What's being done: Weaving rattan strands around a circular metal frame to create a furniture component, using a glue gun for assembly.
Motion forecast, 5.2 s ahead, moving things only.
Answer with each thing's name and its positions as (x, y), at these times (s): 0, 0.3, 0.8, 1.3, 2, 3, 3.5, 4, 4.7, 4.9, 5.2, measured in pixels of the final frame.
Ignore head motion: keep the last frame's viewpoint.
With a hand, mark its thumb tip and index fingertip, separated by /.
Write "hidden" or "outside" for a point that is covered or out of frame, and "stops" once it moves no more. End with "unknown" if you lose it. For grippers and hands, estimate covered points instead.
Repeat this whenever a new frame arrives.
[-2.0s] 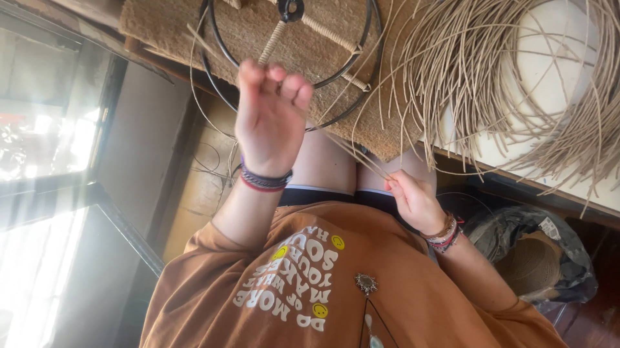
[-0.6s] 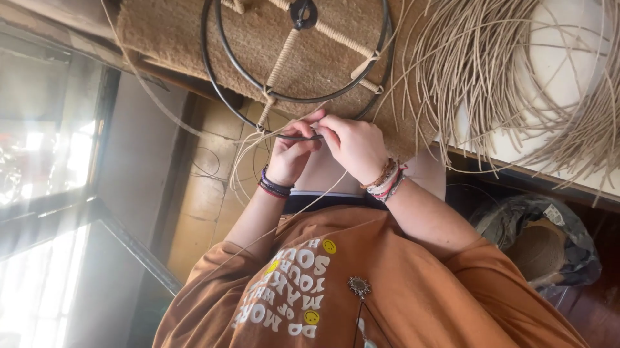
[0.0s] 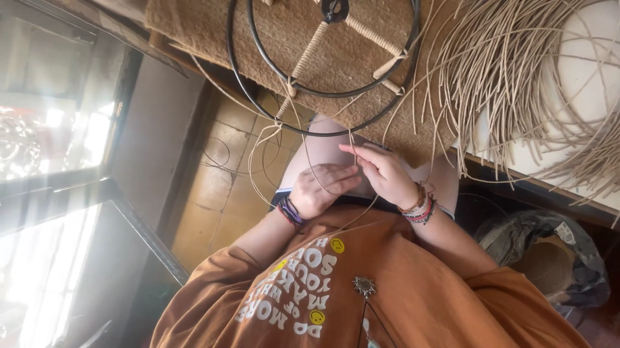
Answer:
tan rattan strand: (353, 159) (363, 143) (342, 141) (336, 138) (330, 145) (329, 141) (323, 164) (352, 197) (349, 196) (338, 188) (271, 174)
left hand: (346, 186)/(359, 181) (364, 138)/(368, 130) (366, 178)/(363, 147) (332, 155)/(338, 144) (288, 129)/(305, 153) (259, 98)/(275, 130) (309, 151)/(311, 164) (322, 132)/(336, 163) (341, 143)/(336, 137) (309, 136)/(309, 133) (272, 135)/(263, 136)
right hand: (361, 158)/(341, 144) (358, 148)/(357, 150) (351, 151)/(353, 154) (348, 147)/(340, 145) (336, 149)/(335, 149) (335, 144)/(340, 152) (328, 156)/(328, 168) (339, 133)/(344, 124) (341, 134)/(346, 128) (344, 133)/(349, 128) (351, 133)/(350, 128)

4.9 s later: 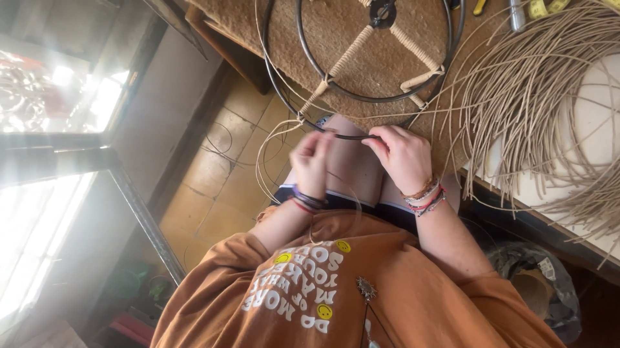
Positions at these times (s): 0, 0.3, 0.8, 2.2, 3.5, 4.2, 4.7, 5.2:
tan rattan strand: (349, 191) (284, 167) hidden hidden hidden hidden hidden hidden
tan rattan strand: hidden hidden (386, 148) (435, 177) (441, 156) (396, 153) (365, 194) (339, 176)
left hand: (330, 135)/(330, 133) (292, 128)/(283, 128) (337, 145)/(359, 125) (447, 157)/(458, 170) (456, 132)/(473, 142) (332, 44)/(351, 42) (273, 103)/(293, 164) (341, 142)/(344, 126)
right hand: (366, 139)/(371, 135) (374, 140)/(374, 134) (400, 143)/(396, 134) (432, 184)/(419, 207) (437, 184)/(411, 187) (417, 200)/(417, 211) (423, 190)/(406, 190) (354, 131)/(347, 127)

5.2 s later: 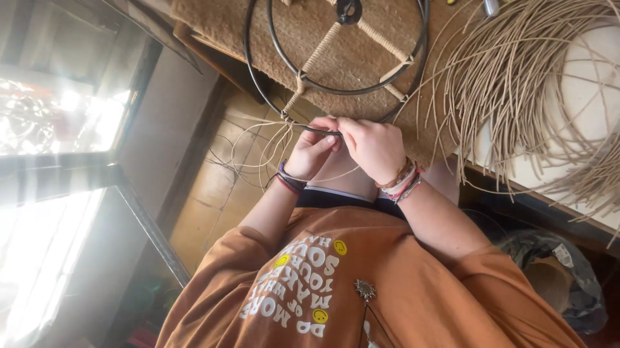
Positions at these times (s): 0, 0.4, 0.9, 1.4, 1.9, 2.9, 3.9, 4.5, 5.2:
tan rattan strand: (334, 174) (353, 163) (371, 157) (356, 145) (343, 159) (343, 143) (337, 171) (353, 182) (347, 174)
left hand: (333, 139)/(335, 124) (343, 184)/(351, 177) (369, 124)/(373, 117) (398, 180)/(385, 171) (294, 185)/(299, 156) (266, 96)/(283, 126) (329, 161)/(331, 160) (341, 130)/(352, 153) (299, 118)/(305, 122)
right hand: (344, 127)/(337, 125) (368, 155)/(352, 150) (374, 137)/(376, 129) (359, 166)/(356, 153) (350, 161)/(342, 162) (348, 149)/(356, 156) (343, 156)/(339, 162) (350, 127)/(353, 121) (357, 130)/(362, 126)

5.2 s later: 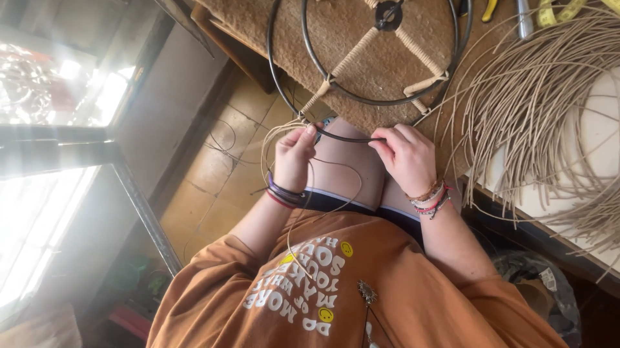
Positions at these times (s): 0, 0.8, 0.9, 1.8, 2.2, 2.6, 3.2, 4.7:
tan rattan strand: (356, 184) (277, 172) (277, 157) hidden hidden hidden hidden hidden
tan rattan strand: hidden hidden hidden (474, 174) (437, 193) (427, 180) (404, 221) (388, 156)
left hand: (314, 124)/(320, 128) (292, 131)/(292, 127) (278, 134)/(276, 127) (404, 139)/(425, 147) (388, 108)/(396, 127) (406, 200)/(410, 198) (396, 116)/(420, 128) (308, 68)/(328, 64)
right hand: (371, 140)/(375, 137) (376, 138)/(379, 135) (383, 139)/(382, 134) (447, 155)/(436, 156) (512, 188)/(496, 192) (439, 176)/(421, 190) (451, 187)/(432, 189) (430, 208)/(427, 218)

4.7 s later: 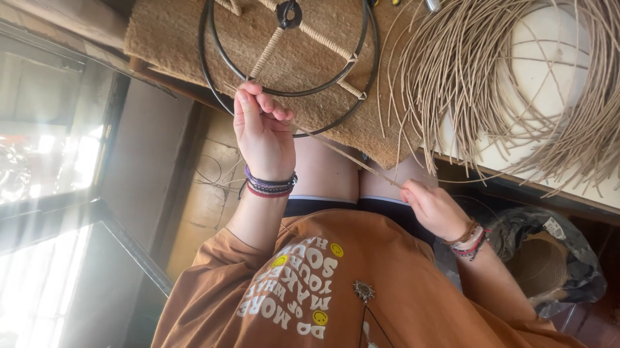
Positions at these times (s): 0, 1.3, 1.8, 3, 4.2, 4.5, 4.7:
tan rattan strand: (344, 155) (339, 169) (344, 143) (312, 155) (318, 169) (322, 171) (344, 198)
left hand: (237, 96)/(255, 88) (332, 196)/(340, 193) (345, 130)/(346, 123) (235, 125)/(254, 155) (308, 155)/(310, 141) (314, 134)/(323, 154) (319, 142)/(329, 155)
right hand: (404, 192)/(405, 202) (352, 158)/(339, 155) (353, 150)/(348, 141) (325, 165)/(331, 172) (322, 163)/(330, 182) (337, 153)/(338, 138) (330, 138)/(332, 131)

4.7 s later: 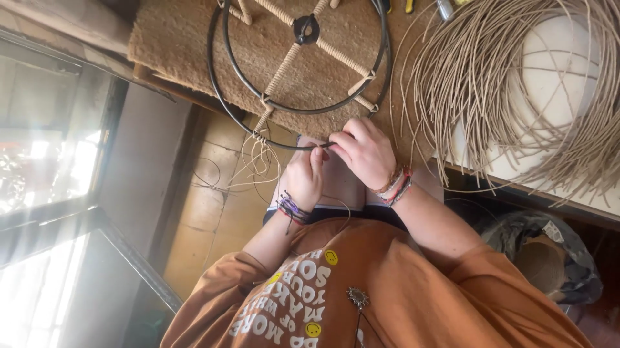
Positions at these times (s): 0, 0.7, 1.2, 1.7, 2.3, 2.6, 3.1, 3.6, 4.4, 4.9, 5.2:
tan rattan strand: (341, 205) (344, 198) (325, 189) (251, 184) hidden hidden hidden hidden hidden hidden hidden
tan rattan strand: hidden hidden hidden hidden hidden (597, 82) outside (449, 178) (433, 214) (364, 189) (373, 158)
left hand: (318, 147)/(327, 160) (314, 155)/(333, 152) (286, 151)/(291, 142) (267, 152)/(259, 151) (380, 200)/(376, 193) (427, 193)/(426, 187) (446, 186)/(448, 185) (433, 122)/(455, 119) (309, 226)/(339, 207) (311, 134)/(335, 143) (361, 146)/(389, 138)
right hand: (329, 144)/(331, 136) (331, 142)/(332, 138) (328, 144)/(331, 141) (334, 146)/(336, 142) (519, 96)/(519, 83) (584, 106)/(594, 97) outside (488, 198)/(459, 209) (528, 191)/(501, 194) (426, 194)/(416, 194) (388, 192)/(378, 199)

